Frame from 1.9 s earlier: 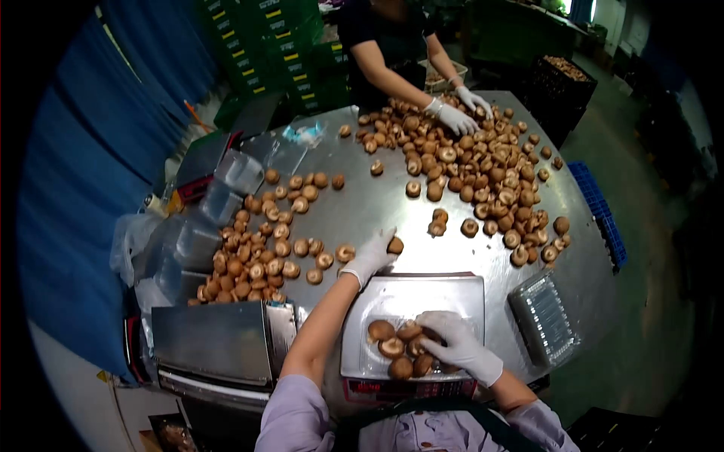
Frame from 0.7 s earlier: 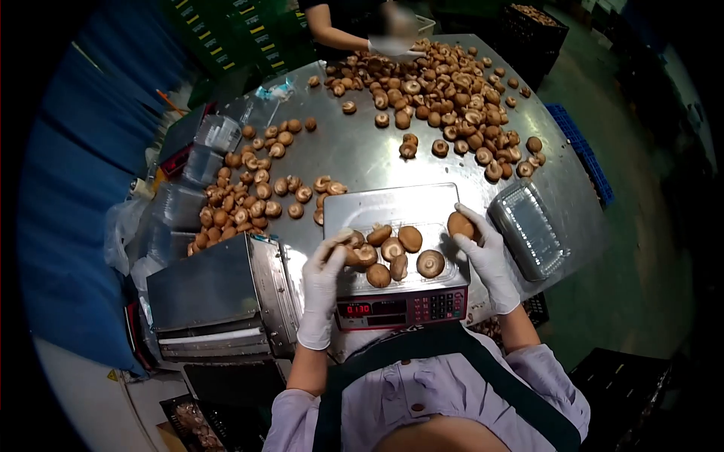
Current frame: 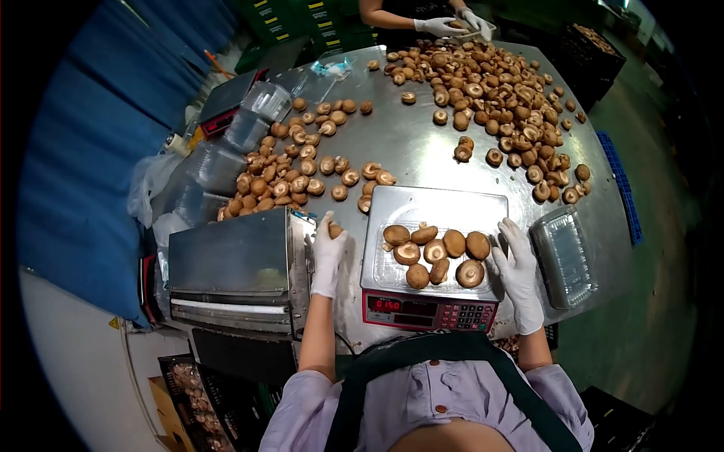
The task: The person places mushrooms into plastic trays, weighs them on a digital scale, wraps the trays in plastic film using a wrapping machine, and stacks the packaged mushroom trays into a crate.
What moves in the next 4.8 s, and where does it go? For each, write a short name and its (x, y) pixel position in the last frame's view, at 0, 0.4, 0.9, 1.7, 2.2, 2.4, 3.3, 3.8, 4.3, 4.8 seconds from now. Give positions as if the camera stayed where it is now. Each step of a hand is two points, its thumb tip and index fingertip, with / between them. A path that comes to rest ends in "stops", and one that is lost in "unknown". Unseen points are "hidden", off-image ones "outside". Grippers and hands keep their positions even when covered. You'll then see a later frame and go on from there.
clear plastic tray of mushrooms: (434, 257) (434, 257) (434, 257) (434, 257) (434, 257) (434, 257) (421, 268) (269, 281) (210, 262) (215, 262)
round brown mushroom: (335, 231) (358, 246) (404, 277) (327, 259) (330, 251) (337, 246) hidden hidden hidden hidden
large brown mushroom: (365, 205) (363, 204) (428, 262) (389, 267) (389, 267) (389, 267) (377, 276) (235, 296) (191, 275) (194, 272)
oval brown mushroom: (477, 245) (477, 245) (477, 245) (472, 244) (475, 245) (475, 245) (465, 257) (304, 276) (219, 249) (228, 249)
brown mushroom: (439, 270) (439, 270) (439, 270) (439, 270) (439, 270) (439, 270) (430, 280) (281, 297) (216, 271) (220, 269)
left hand: (345, 232)/(331, 213) (368, 208)/(359, 192) (411, 276)/(412, 242) (323, 255)/(324, 239) (332, 248)/(325, 236) (341, 245)/(331, 231) (361, 266)/(364, 259) (225, 286)/(230, 278) (195, 264)/(197, 259) (199, 264)/(202, 259)
right hand: (494, 251)/(500, 225) (495, 251)/(501, 229) (425, 271)/(420, 243) (466, 263)/(463, 240) (495, 258)/(493, 240) (504, 249)/(506, 235) (487, 274)/(488, 274) (335, 283)/(344, 278) (222, 265)/(230, 252) (231, 279)/(233, 256)

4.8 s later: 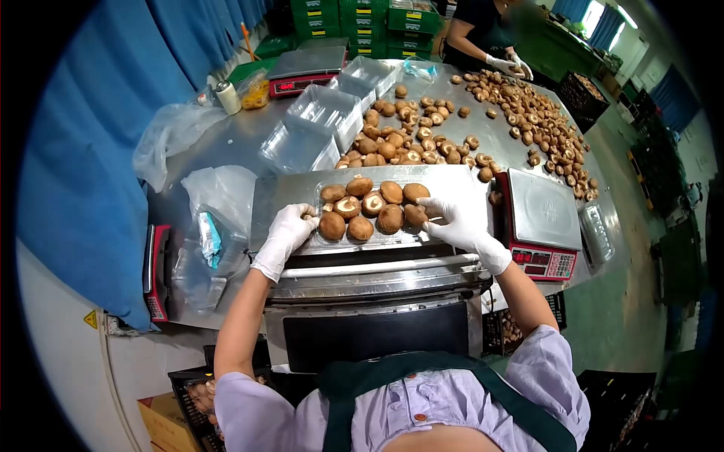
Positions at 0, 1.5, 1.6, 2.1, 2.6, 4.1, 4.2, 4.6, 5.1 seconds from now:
clear plastic tray of mushrooms: (373, 212) (381, 213) (381, 213) (381, 213) (381, 213) (379, 213) (379, 214) (392, 341) (395, 352)
large brown mushroom: (331, 225) (337, 228) (337, 228) (337, 228) (337, 228) (337, 235) (337, 235) (348, 365) (353, 374)
oval brown mushroom: (416, 193) (424, 199) (424, 199) (424, 199) (424, 199) (425, 196) (425, 196) (437, 324) (436, 330)
brown mushroom: (390, 218) (394, 223) (394, 223) (394, 223) (394, 223) (395, 225) (395, 226) (409, 353) (414, 360)
sheet of clear plastic film: hidden hidden hidden (383, 278) (385, 135) (379, 208) (379, 209) (390, 328) (394, 344)
left hand: (316, 221)/(314, 217) (315, 224)/(313, 217) (311, 229)/(311, 217) (298, 297)/(300, 293) (295, 153)/(287, 136) (316, 212)/(311, 220) (316, 211)/(311, 219) (328, 342)/(326, 345) (323, 347)/(325, 358)
right hand: (425, 225)/(420, 201) (448, 217)/(448, 211) (456, 228)/(454, 220) (468, 282)/(461, 275) (481, 144)/(480, 134) (444, 207)/(444, 206) (444, 207)/(444, 206) (455, 330)/(454, 327) (460, 330)/(462, 335)

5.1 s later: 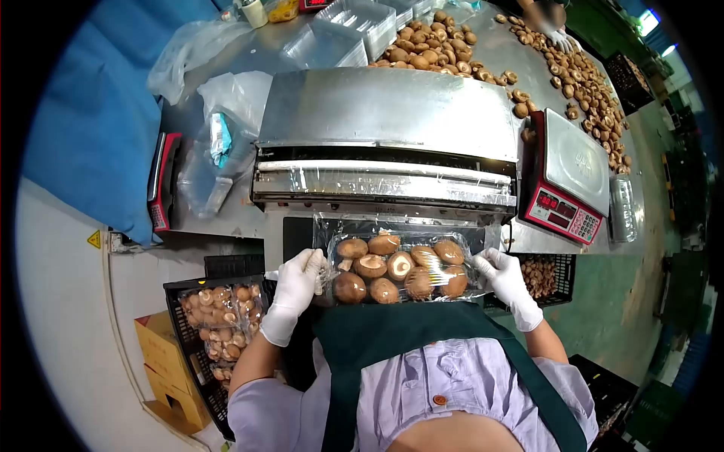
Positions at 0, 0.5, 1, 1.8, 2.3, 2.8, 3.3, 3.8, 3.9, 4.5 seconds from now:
clear plastic tray of mushrooms: (400, 269) (406, 304) (409, 300) (420, 317) (423, 322) (424, 305) (427, 290) (436, 287) (436, 287) (469, 288)
large brown mushroom: (350, 287) (352, 320) (355, 333) (359, 347) (363, 339) (367, 330) (372, 321) (381, 320) (383, 319) (420, 306)
oval brown mushroom: (449, 251) (452, 287) (470, 274) (495, 306) (479, 314) (486, 296) (488, 272) (496, 271) (497, 272) (524, 280)
brown mushroom: (420, 282) (425, 310) (441, 309) hidden hidden hidden (455, 308) (463, 307) (464, 307) (494, 308)
sheet of clear plastic film: (400, 260) (406, 296) (410, 290) (422, 306) (428, 319) (430, 300) (433, 286) (444, 283) (444, 284) (480, 285)
left hand: (322, 251)/(322, 266) (351, 313)/(352, 301) (384, 309)/(391, 299) (387, 320)/(395, 315) (380, 298)/(387, 295) (315, 271)/(359, 260) (352, 273)/(377, 260) (364, 262)/(386, 256) (367, 262)/(388, 256) (434, 255)/(439, 245)
right hand: (475, 260)/(475, 266) (462, 308)/(466, 302) (434, 294)/(434, 285) (498, 282)/(479, 274) (402, 315)/(360, 359) (412, 300)/(386, 294) (475, 243)/(448, 248) (514, 248)/(480, 237) (514, 249)/(481, 239) (536, 260)/(512, 252)

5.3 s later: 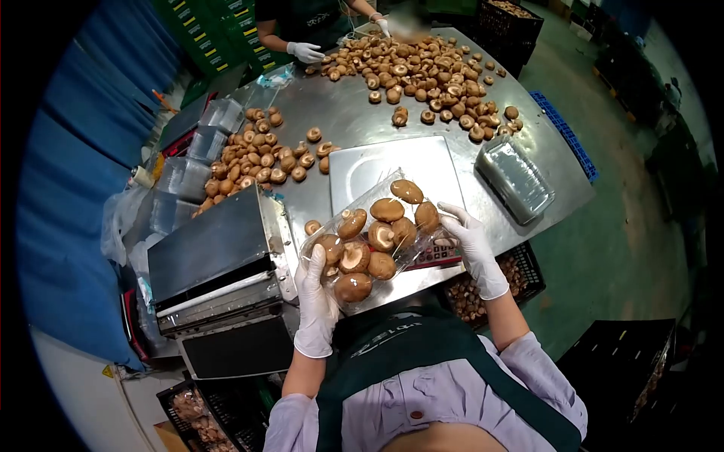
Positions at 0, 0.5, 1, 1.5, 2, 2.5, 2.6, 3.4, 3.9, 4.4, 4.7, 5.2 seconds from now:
clear plastic tray of mushrooms: (372, 241) (389, 194) stops
large brown mushroom: (353, 287) (358, 223) stops
oval brown mushroom: (406, 191) (414, 166) (415, 168) stops
brown mushroom: (403, 233) (406, 191) (409, 189) (409, 189) (409, 189) (409, 189) (409, 189) (408, 196) (474, 210) hidden hidden hidden
round brown mushroom: hidden hidden hidden hidden hidden hidden hidden hidden hidden hidden (285, 159) (338, 155)
sheet of clear plastic film: (372, 237) (389, 191) (390, 187) (393, 187) (396, 190) (399, 191) (400, 191) (397, 191) (399, 193) (390, 195) stops
left hand: (317, 245)/(321, 232) (337, 179)/(312, 170) (405, 209)/(390, 169) (392, 199)/(390, 175) (406, 205)/(390, 175) (398, 199)/(391, 179) (394, 195)/(392, 179) (387, 186)/(389, 180) (388, 190)/(388, 178) (308, 157)/(298, 148) (294, 168)/(282, 158) (342, 160)/(330, 146)
right hand: (443, 218)/(438, 207) (445, 180)/(450, 163) (414, 208)/(400, 170) (421, 196)/(407, 166) (421, 187)/(412, 159) (420, 179)/(416, 156) (423, 180)/(416, 159) (414, 208)/(402, 184) (479, 226)/(467, 208) (513, 254)/(515, 253) (503, 210)/(501, 206) (492, 205)/(489, 200)

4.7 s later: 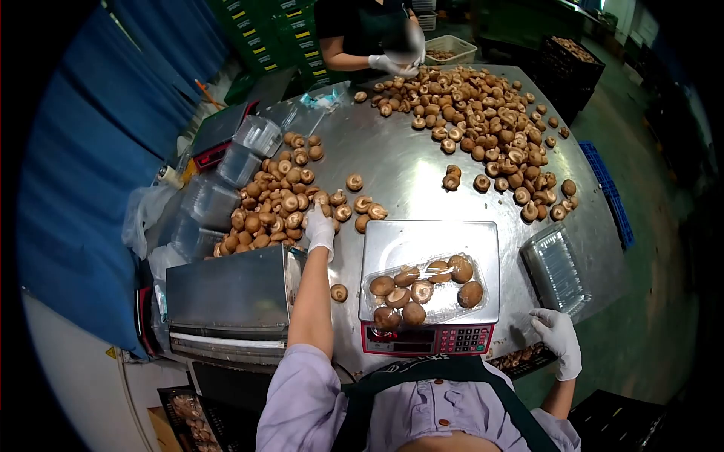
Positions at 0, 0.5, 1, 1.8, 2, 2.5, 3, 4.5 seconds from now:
clear plastic tray of mushrooms: (424, 292) (424, 292) (424, 292) (424, 292) (423, 292) (344, 324) (218, 301) (195, 315)
large brown mushroom: (386, 318) (386, 318) (386, 318) (386, 318) (386, 318) (294, 345) (194, 313) (180, 321)
oval brown mushroom: (459, 268) (459, 268) (459, 268) (459, 268) (461, 269) (387, 308) (234, 289) (210, 305)
round brown mushroom: (320, 202) (378, 231) (440, 302) (437, 300) (438, 301) (358, 338) (224, 309) (205, 321)
sheet of clear plastic film: (424, 286) (424, 286) (424, 286) (424, 286) (423, 287) (343, 320) (217, 298) (194, 313)
left hand: (328, 218)/(317, 204) (381, 247)/(370, 225) (445, 310)/(440, 289) (364, 305)/(351, 295) (375, 303)/(367, 294) (289, 324)/(286, 312) (195, 298)/(197, 293) (147, 288)/(144, 273)
right hand: (536, 323)/(535, 314) (526, 322)/(525, 311) (519, 325)/(518, 313) (491, 276)/(495, 269) (475, 271)/(483, 266) (411, 311)/(419, 304) (247, 295)/(264, 293) (207, 268)/(202, 254)

